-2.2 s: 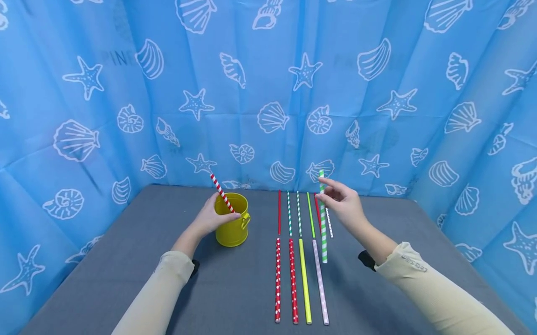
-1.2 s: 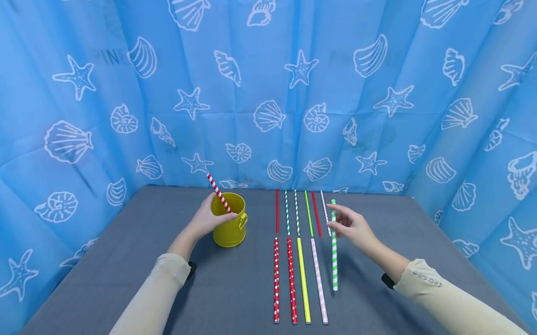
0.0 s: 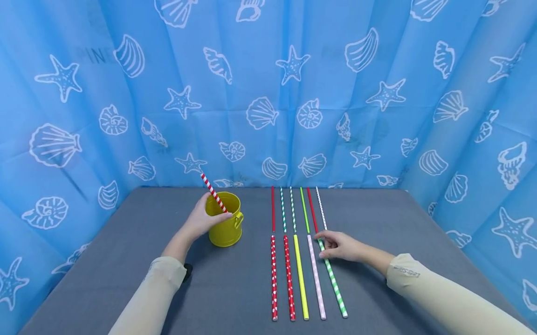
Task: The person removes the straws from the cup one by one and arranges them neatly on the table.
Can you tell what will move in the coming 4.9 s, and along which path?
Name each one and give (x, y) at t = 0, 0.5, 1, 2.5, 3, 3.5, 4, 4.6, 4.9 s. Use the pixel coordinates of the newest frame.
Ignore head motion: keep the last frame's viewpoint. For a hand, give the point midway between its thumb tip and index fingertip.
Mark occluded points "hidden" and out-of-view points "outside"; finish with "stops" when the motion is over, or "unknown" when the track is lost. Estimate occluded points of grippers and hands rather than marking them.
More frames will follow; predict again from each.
thick red and white striped straw: (217, 198) (217, 198) (217, 198) (217, 198) (217, 198) (217, 198) (216, 199) (230, 196) (234, 196)
right hand: (322, 247) (329, 258) (327, 261) (276, 194) (244, 180) (221, 181) (212, 183) (232, 180) (239, 179)

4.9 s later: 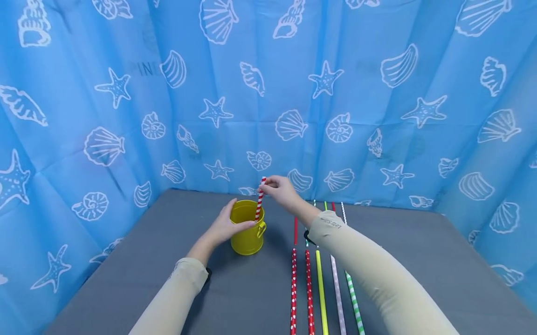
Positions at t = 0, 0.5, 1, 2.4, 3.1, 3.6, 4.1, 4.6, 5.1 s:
thick red and white striped straw: (259, 204) (270, 194) (296, 186) (357, 247) (369, 276) (373, 295) (370, 302) stops
right hand: (265, 187) (281, 171) (312, 155) (357, 210) (365, 237) (365, 254) (360, 265) (363, 271) (362, 273)

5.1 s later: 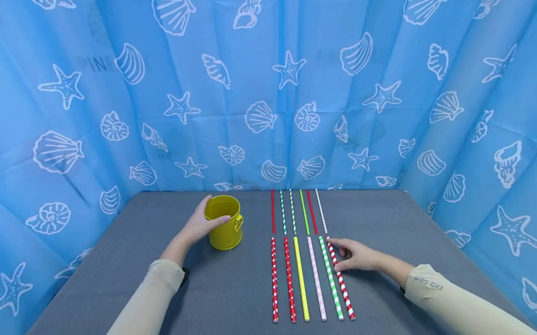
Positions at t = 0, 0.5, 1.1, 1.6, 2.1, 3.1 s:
right hand: (335, 253) (331, 255) (327, 256) (343, 247) (375, 231) (330, 264)

